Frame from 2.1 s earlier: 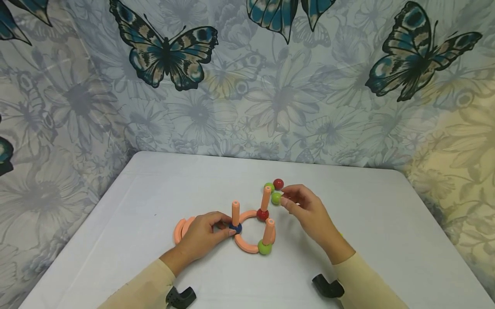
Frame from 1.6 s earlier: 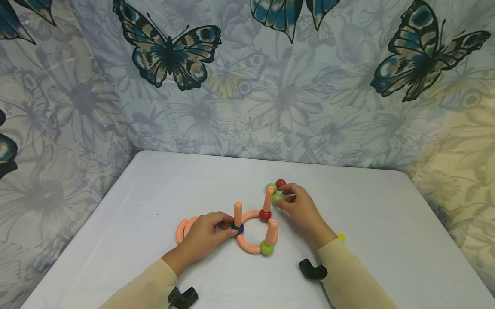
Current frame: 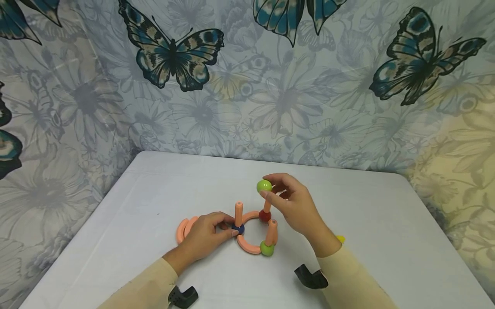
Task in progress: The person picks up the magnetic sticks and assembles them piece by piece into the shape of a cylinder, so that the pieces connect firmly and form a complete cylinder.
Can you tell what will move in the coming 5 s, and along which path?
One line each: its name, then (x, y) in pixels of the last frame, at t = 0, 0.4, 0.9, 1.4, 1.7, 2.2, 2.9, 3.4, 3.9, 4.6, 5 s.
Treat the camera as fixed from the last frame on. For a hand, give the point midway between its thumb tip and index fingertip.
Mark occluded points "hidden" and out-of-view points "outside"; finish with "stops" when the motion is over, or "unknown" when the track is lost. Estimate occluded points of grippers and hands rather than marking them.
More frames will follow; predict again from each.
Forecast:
green magnetic ball: (264, 187) (242, 196) stops
green magnetic ball: (269, 184) (269, 184) (269, 184) (269, 184) (269, 184) (269, 184) (269, 179) (281, 169) (276, 182) stops
right hand: (270, 187) (247, 198) (245, 197) (271, 175) (290, 165) (281, 162) (273, 178) (285, 167) (280, 182) (286, 177) (287, 175)

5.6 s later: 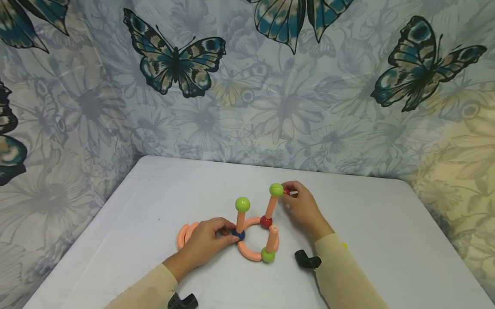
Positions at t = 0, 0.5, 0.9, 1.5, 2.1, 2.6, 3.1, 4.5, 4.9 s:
red magnetic ball: (287, 191) (300, 185) (289, 206) (280, 223) stops
right hand: (288, 191) (302, 182) (292, 207) (282, 225) (290, 222) (283, 203) (278, 204) (272, 254) (273, 257)

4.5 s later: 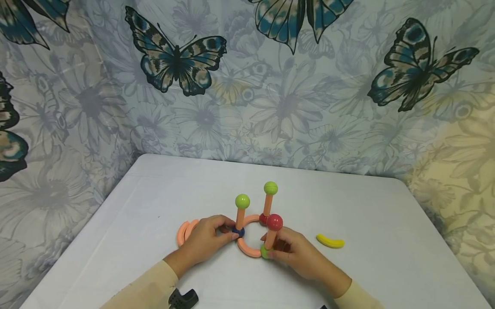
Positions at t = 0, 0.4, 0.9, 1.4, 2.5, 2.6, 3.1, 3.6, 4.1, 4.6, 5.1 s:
curved peach magnetic stick: (180, 233) (180, 233) (180, 233) (180, 233) (186, 203) (187, 201) (214, 184) (245, 177) (252, 183) stops
left hand: (244, 232) (244, 230) (226, 204) (191, 194) (196, 200) (197, 199) (223, 183) (256, 175) (264, 183) (261, 186) (257, 186)
right hand: (271, 250) (272, 253) (273, 253) (273, 253) (274, 252) (276, 247) (288, 217) (276, 199) stops

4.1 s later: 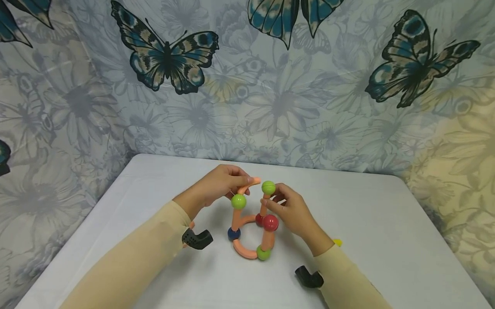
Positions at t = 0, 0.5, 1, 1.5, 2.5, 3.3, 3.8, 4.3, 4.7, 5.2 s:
curved peach magnetic stick: (190, 227) (190, 227) (190, 227) (190, 227) (188, 229) (230, 234) (236, 224) (242, 222) stops
left hand: (259, 183) (256, 186) (252, 186) (235, 186) (194, 230) (237, 236) (246, 228) (251, 225) (245, 219) (257, 175)
right hand: (271, 198) (269, 198) (273, 199) (280, 211) (271, 253) (271, 242) (267, 239) (267, 243) (266, 246) (266, 249)

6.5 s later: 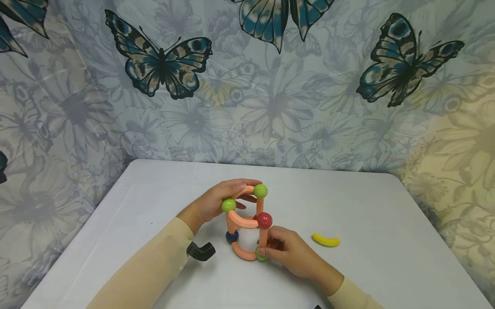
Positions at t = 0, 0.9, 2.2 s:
curved yellow magnetic stick: (326, 241) (324, 240) (275, 200)
left hand: (260, 185) (250, 187) (250, 191)
right hand: (266, 251) (323, 238) (281, 195)

